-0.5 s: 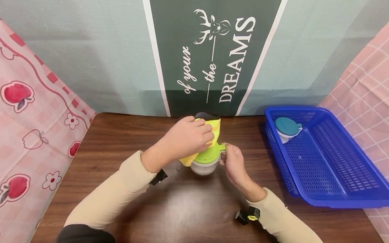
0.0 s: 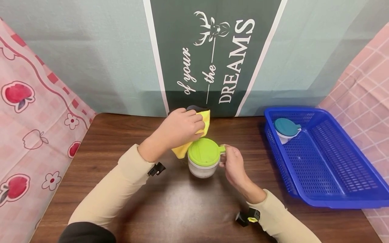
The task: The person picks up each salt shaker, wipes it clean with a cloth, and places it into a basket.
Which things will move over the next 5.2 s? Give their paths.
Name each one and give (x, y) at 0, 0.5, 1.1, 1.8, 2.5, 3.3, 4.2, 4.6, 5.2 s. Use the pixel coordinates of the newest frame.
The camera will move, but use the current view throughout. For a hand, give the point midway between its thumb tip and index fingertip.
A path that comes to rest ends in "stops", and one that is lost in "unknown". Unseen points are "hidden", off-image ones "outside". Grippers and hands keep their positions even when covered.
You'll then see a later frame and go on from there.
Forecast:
salt shaker with green lid: (204, 158) (205, 156) (206, 159) (206, 167) (203, 159) (209, 153) (220, 152) (228, 157) hidden
yellow and gray cloth: (196, 128) (190, 129) (208, 131) (216, 137) (200, 135) (179, 130) (153, 143) (136, 156) hidden
left hand: (205, 128) (199, 126) (208, 140) (217, 150) (209, 135) (192, 120) (164, 132) (145, 144) unknown
right hand: (227, 152) (230, 150) (229, 149) (228, 151) (228, 152) (234, 147) (244, 146) (252, 149) unknown

